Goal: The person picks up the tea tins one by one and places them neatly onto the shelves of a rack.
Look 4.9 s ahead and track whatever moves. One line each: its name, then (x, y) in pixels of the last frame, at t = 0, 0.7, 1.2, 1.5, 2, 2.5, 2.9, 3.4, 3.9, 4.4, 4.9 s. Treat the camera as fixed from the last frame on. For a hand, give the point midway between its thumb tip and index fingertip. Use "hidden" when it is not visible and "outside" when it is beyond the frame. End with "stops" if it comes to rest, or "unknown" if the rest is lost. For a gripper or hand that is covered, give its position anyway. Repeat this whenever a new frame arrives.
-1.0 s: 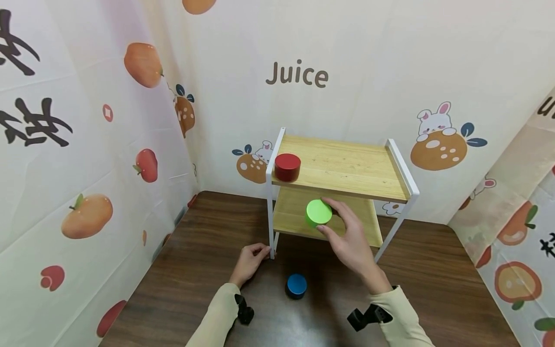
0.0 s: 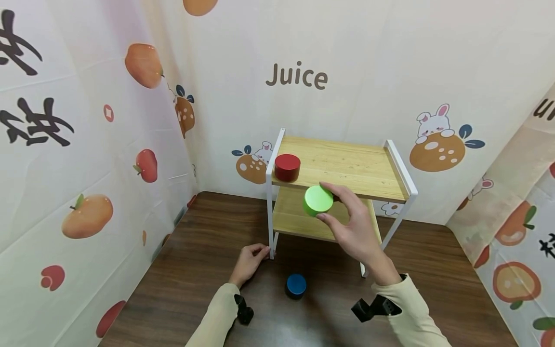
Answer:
green round tea tin: (317, 200) (323, 175) stops
right hand: (320, 201) (326, 174) (327, 167) (325, 167) (324, 168) (325, 168) (325, 168) (326, 168) (333, 173) (333, 197) (314, 231)

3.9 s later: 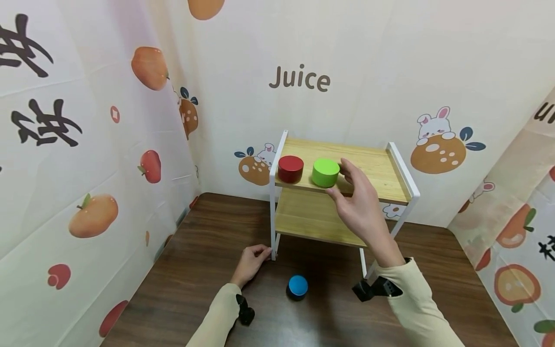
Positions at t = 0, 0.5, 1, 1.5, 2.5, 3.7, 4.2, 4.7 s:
right hand: (336, 174) (336, 198) (317, 231) (305, 258) (301, 286) stops

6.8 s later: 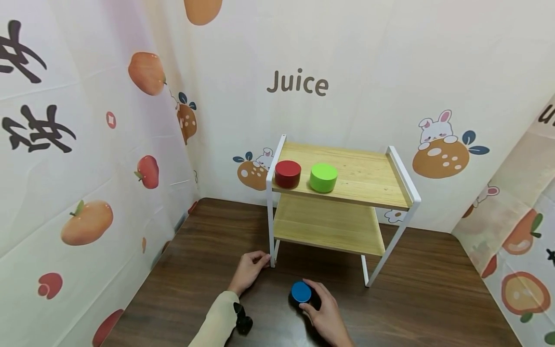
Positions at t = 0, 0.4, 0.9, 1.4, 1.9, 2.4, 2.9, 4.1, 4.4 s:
blue round tea tin: (301, 293) (302, 293) (302, 291) (304, 289) (306, 289) (309, 286) (312, 283) (316, 275) (318, 270)
right hand: (300, 296) (301, 294) (303, 291) (304, 289) (306, 288) (310, 287) (313, 283) (318, 275) (318, 271)

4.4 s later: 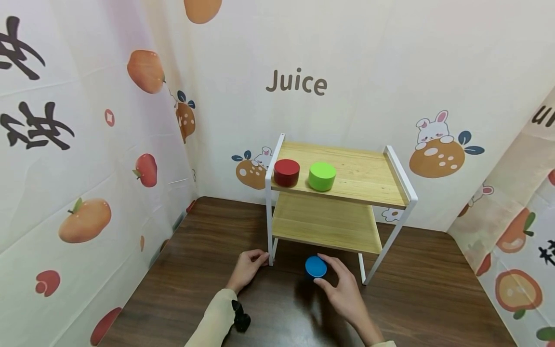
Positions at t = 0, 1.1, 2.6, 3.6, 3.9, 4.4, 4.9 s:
blue round tea tin: (316, 268) (320, 258) (327, 243) (340, 226) (343, 223) (346, 216) (357, 202)
right hand: (316, 269) (321, 260) (328, 244) (344, 225) (348, 222) (350, 215) (362, 200)

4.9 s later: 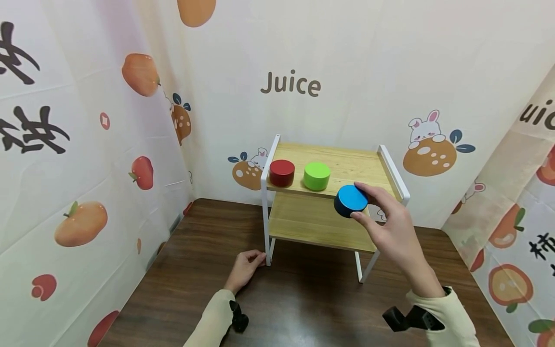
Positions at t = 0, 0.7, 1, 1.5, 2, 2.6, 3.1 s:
blue round tea tin: (351, 200) (356, 181) stops
right hand: (355, 199) (360, 179) (359, 176) (358, 173) (358, 173) (360, 171) (366, 169)

